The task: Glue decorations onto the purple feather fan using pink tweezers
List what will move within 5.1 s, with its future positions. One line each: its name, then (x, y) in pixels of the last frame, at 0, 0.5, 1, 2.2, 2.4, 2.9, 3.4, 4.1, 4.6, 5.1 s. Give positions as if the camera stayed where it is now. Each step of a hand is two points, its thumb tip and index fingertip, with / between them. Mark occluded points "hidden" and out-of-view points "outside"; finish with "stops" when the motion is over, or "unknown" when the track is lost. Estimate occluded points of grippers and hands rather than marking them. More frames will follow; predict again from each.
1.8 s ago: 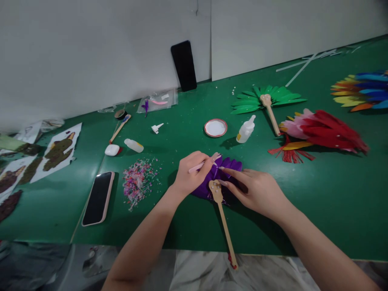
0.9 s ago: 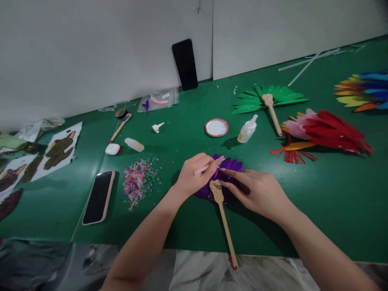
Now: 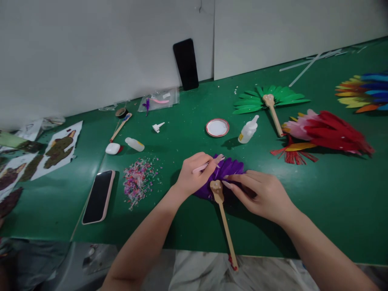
pink tweezers: (205, 166) (204, 163) (192, 154) (193, 157) (192, 156) (189, 155) (182, 151) (195, 158) (166, 145) (188, 155)
purple feather fan with wooden handle: (217, 191) (217, 191) (217, 191) (217, 191) (217, 191) (217, 191) (217, 191) (217, 191) (308, 165) (344, 177)
left hand: (216, 160)/(216, 169) (213, 157)/(212, 168) (201, 147)/(201, 163) (199, 150)/(198, 167) (198, 148)/(198, 165) (194, 144)/(196, 164) (188, 141)/(190, 160) (204, 151)/(201, 168) (171, 134)/(177, 153) (196, 147)/(196, 164)
right hand: (230, 184)/(226, 182) (232, 180)/(229, 179) (246, 164)/(240, 165) (231, 138)/(230, 146) (241, 137)/(241, 146) (236, 135)/(232, 152) (248, 113)/(245, 147) (217, 219)/(231, 225) (315, 230)/(353, 273) (380, 240)/outside

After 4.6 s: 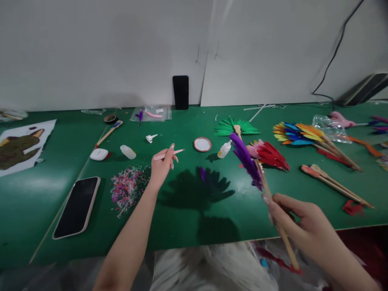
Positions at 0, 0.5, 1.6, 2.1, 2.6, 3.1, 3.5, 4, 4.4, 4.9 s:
pink tweezers: (169, 154) (185, 163) (213, 173) (211, 175) (196, 172) (176, 174) (156, 178) (172, 177) (198, 167) (207, 158)
purple feather fan with wooden handle: (258, 171) (270, 176) (257, 189) (256, 193) (257, 194) (243, 190) (210, 189) (204, 190) stops
left hand: (174, 147)/(176, 162) (192, 158)/(190, 171) (226, 175)/(214, 180) (227, 177)/(212, 184) (209, 167)/(203, 182) (182, 165)/(181, 182) (161, 170)/(162, 185) (178, 167)/(177, 186) (207, 155)/(200, 178) (212, 149)/(204, 168)
right hand: (260, 205)/(275, 225) (280, 201)/(284, 230) (275, 217)/(272, 241) (277, 225)/(271, 246) (274, 223)/(274, 248) (253, 220)/(260, 235) (221, 207)/(222, 217) (204, 215)/(217, 220) (225, 176)/(222, 164) (230, 157)/(225, 162)

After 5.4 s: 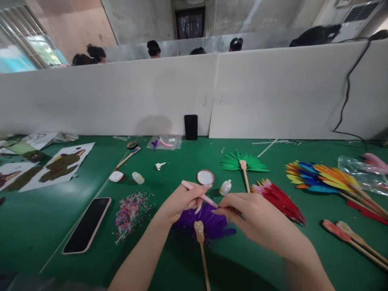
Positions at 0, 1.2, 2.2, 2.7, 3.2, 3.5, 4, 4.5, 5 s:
pink tweezers: (199, 194) (180, 186) (179, 208) (178, 224) (174, 221) (173, 218) (172, 212) (174, 214) (177, 208)
left hand: (211, 187)/(198, 204) (181, 172)/(181, 195) unknown
right hand: (220, 208)/(223, 217) (213, 190)/(211, 209) (217, 190)/(217, 217) (208, 192)/(210, 211) (201, 196)/(205, 216) (203, 206)/(207, 226) (213, 201)/(212, 219) (217, 201)/(213, 215) (211, 197)/(211, 211)

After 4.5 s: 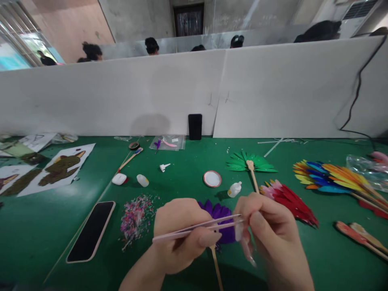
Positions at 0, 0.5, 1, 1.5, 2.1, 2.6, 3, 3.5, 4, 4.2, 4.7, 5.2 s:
pink tweezers: (198, 229) (199, 220) (197, 218) (197, 237) (201, 244) (201, 246) (203, 247) (199, 209) (200, 201) (200, 201) (198, 203) (194, 214)
left hand: (206, 236)/(214, 237) (202, 212)/(210, 231) (196, 206)/(206, 236) (220, 247)/(211, 228) (221, 244)/(215, 228) (220, 249)/(220, 234) (227, 257)/(226, 239) (199, 195)/(204, 228) (205, 183)/(204, 212) (212, 186)/(207, 214) (208, 184)/(206, 213) (207, 199)/(203, 232)
right hand: (246, 213)/(242, 229) (236, 207)/(237, 223) (237, 199)/(232, 216) (232, 197)/(229, 229) (231, 198)/(236, 232) (233, 203)/(240, 238) (236, 207)/(238, 244) (234, 231)/(236, 208) (233, 214)/(232, 215) (236, 213)/(233, 217) (229, 218)/(232, 214) (227, 206)/(225, 215)

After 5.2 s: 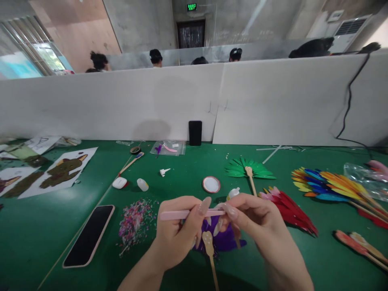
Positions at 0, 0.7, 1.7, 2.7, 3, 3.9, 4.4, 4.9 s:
pink tweezers: (193, 214) (224, 230) outside (247, 251) (239, 238) (240, 226) (213, 197) (193, 190)
left hand: (205, 200)/(201, 232) (240, 217)/(230, 251) outside (264, 243)/(254, 266) (256, 230)/(246, 251) (256, 220)/(246, 241) (228, 187)/(229, 211) (199, 177)/(205, 199)
right hand: (223, 208)/(221, 216) (260, 249)/(254, 245) outside (298, 287)/(285, 286) (280, 265)/(272, 264) (278, 248)/(267, 247) (249, 210)/(251, 199) (233, 198)/(225, 188)

